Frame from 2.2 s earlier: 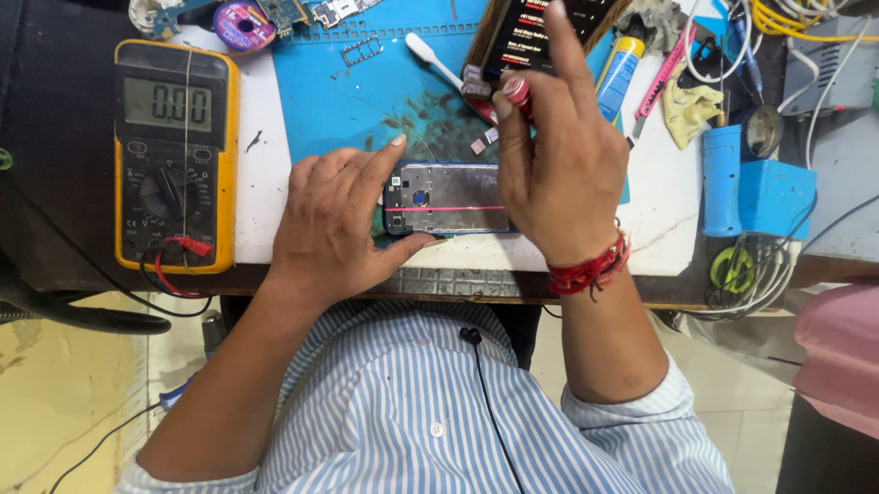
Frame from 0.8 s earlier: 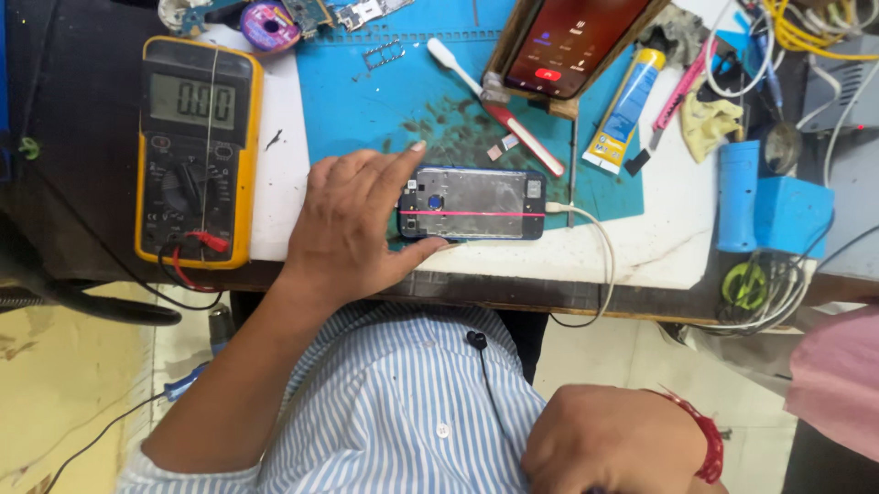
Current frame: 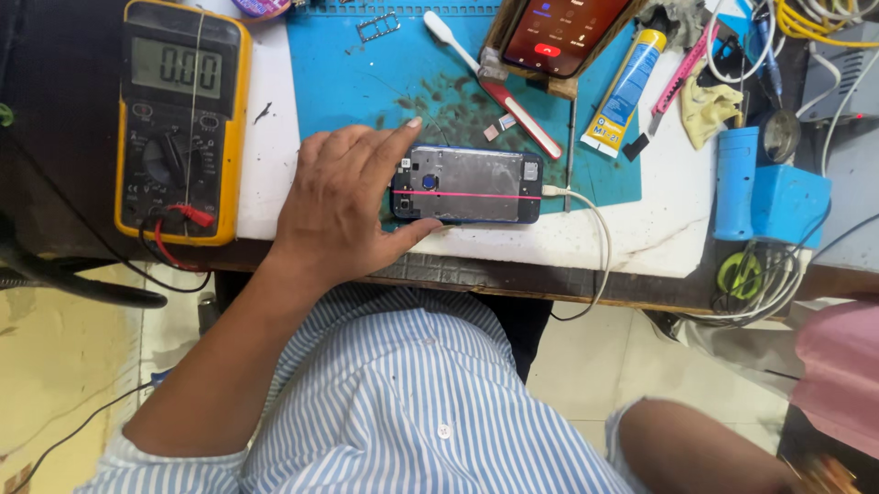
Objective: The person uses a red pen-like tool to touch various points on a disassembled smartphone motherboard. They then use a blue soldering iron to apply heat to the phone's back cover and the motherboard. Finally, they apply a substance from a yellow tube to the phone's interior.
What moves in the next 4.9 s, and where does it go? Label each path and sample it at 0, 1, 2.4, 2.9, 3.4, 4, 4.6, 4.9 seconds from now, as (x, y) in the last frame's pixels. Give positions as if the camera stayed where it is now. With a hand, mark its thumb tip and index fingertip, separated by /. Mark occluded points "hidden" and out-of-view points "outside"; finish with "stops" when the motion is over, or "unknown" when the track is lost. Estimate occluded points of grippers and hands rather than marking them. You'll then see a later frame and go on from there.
red pen-like screwdriver: hidden hidden (492, 290) (481, 301) (487, 306) (485, 309) (504, 300) (517, 116)
yellow digital multimeter: (183, 123) (183, 123) (147, 115) (175, 121) stops
left hand: (438, 231)/(410, 121) (435, 233)/(406, 130) (180, 145)/(111, 100) unknown
right hand: (684, 303)/(708, 276) (571, 327)/(571, 296) (476, 303)/(485, 274) (465, 315)/(474, 283) (471, 319)/(478, 286) (470, 322)/(477, 293) (496, 295)/(502, 276) (510, 127)/(552, 92)

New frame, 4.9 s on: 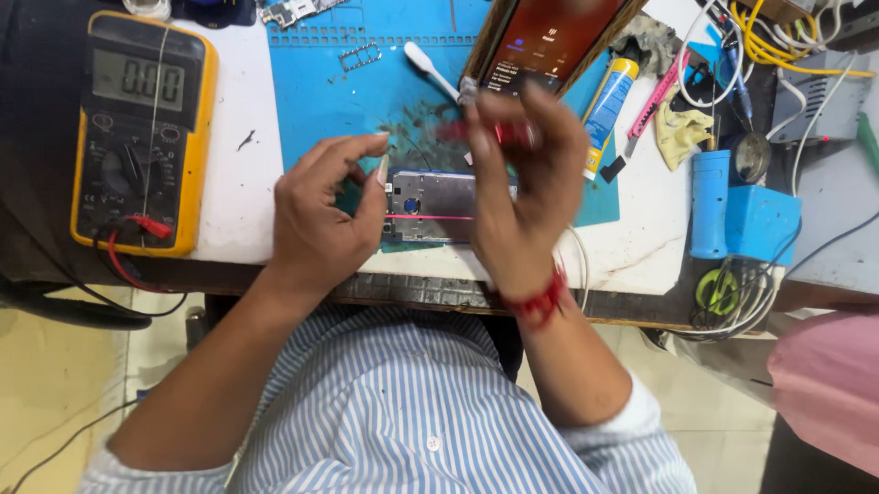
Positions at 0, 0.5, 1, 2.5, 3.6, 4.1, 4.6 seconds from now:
red pen-like screwdriver: (483, 132) (405, 37) (485, 166) (451, 207) (428, 212) hidden hidden
left hand: (380, 171)/(386, 133) (385, 181)/(385, 151) (401, 192)/(386, 163) (442, 250)/(415, 132) (447, 249)/(418, 133) (443, 248)/(418, 133) (426, 249)/(403, 201)
right hand: (478, 142)/(516, 109) (409, 37)/(420, 19) (512, 165)/(541, 125) (456, 211)/(456, 174) (428, 223)/(465, 219) (433, 224)/(465, 219) (438, 222)/(469, 213)

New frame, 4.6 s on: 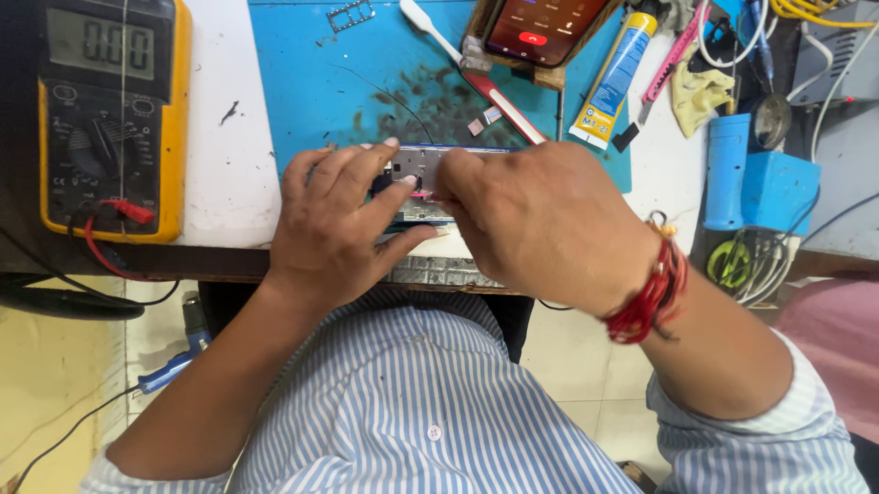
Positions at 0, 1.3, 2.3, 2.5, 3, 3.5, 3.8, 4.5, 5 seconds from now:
left hand: (431, 233)/(406, 183) (433, 236)/(421, 195) (403, 231)/(399, 189) (401, 233)/(400, 191) (395, 230)/(401, 191) (399, 227)/(404, 186) (397, 231)/(411, 184) (397, 231)/(420, 184) (404, 226)/(391, 141)
right hand: (444, 206)/(477, 196) (491, 217)/(503, 204) (488, 218)/(501, 213) stops

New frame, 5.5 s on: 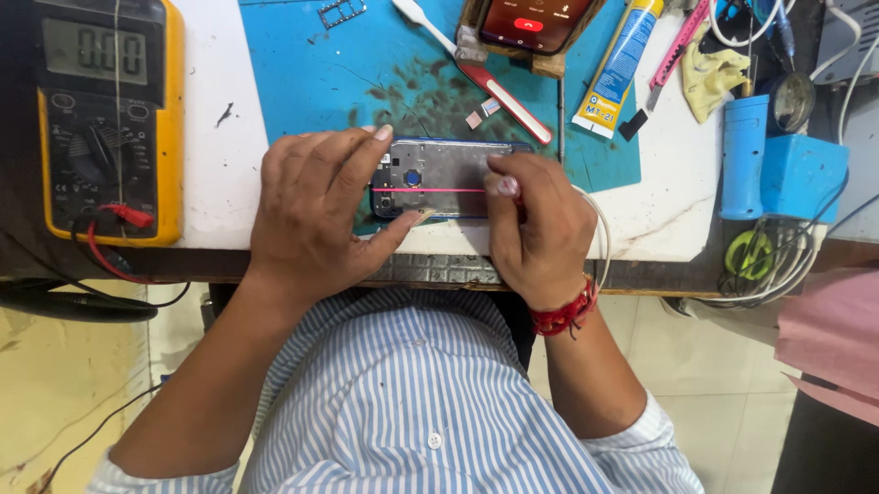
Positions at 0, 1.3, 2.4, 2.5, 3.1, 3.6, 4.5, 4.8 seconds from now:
red pen-like screwdriver: (511, 189) (446, 211) (622, 73) (637, 57) (629, 54) (646, 80) stops
blue soldering iron: (744, 155) (744, 155) (744, 155) (744, 155) (744, 155) (733, 137) (584, 279) (568, 253)
left hand: (417, 215)/(382, 132) (415, 227)/(377, 118) (422, 225)/(379, 124) (421, 226)/(380, 128) (420, 226)/(382, 129) (414, 228)/(382, 125) (443, 236)/(393, 156) (443, 243)/(397, 169)
right hand: (500, 177)/(498, 168) (424, 203)/(432, 176) (518, 79)/(649, 34) (539, 54)/(687, 14) (522, 55)/(674, 11) (707, 133)/(751, 103) (579, 275)/(598, 241) (543, 259)/(583, 235)

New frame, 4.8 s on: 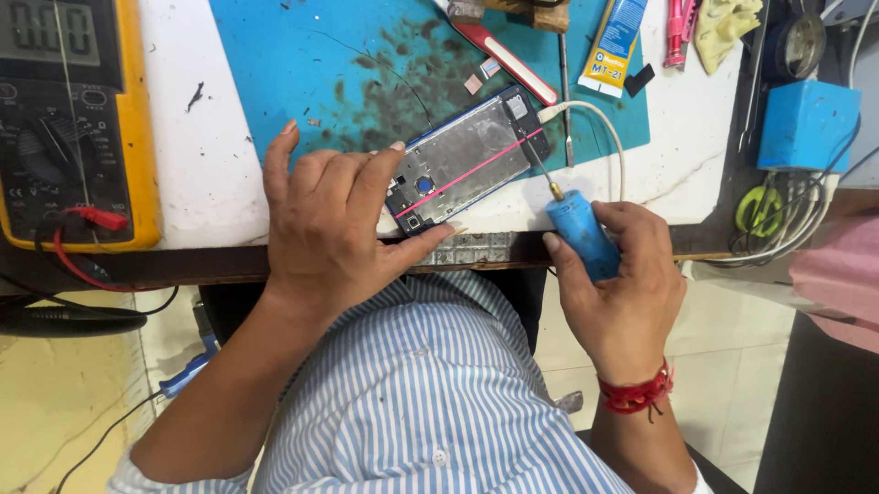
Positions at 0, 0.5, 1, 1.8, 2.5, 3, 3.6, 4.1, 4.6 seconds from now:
blue soldering iron: (582, 233) (559, 239) (529, 252) (522, 257) (505, 262) (504, 264) (501, 265) (499, 266) (482, 273)
left hand: (446, 228)/(391, 149) (445, 229)/(392, 149) (445, 229)/(392, 143) (447, 229)/(390, 139) (446, 228)/(391, 138) (447, 229)/(390, 136) (449, 231)/(386, 136) (448, 233)/(386, 138) (438, 240)/(356, 136)
right hand: (555, 240)/(598, 212) (534, 242)/(573, 213) (508, 259)/(543, 225) (502, 265)/(535, 229) (488, 271)/(519, 234) (487, 275)/(517, 235) (487, 280)/(514, 238) (483, 280)/(513, 239) (470, 288)/(495, 244)

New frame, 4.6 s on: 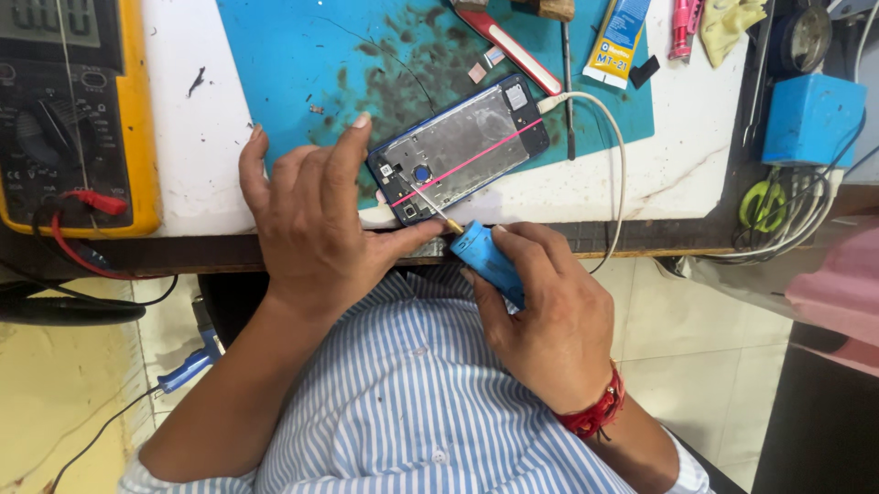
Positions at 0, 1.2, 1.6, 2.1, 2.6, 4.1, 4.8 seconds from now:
blue soldering iron: (488, 262) (489, 274) (534, 234) (553, 230) (577, 266) (507, 311) (495, 309)
left hand: (442, 231)/(361, 122) (443, 227)/(361, 121) (444, 226)/(362, 121) (443, 225)/(365, 124) (446, 230)/(368, 126) (414, 241)/(374, 133) (408, 251)/(372, 132)
right hand: (475, 278)/(500, 234) (477, 289)/(498, 245) (517, 247)/(550, 209) (531, 237)/(568, 204) (551, 268)/(592, 237) (489, 320)/(517, 284) (481, 327)/(502, 281)

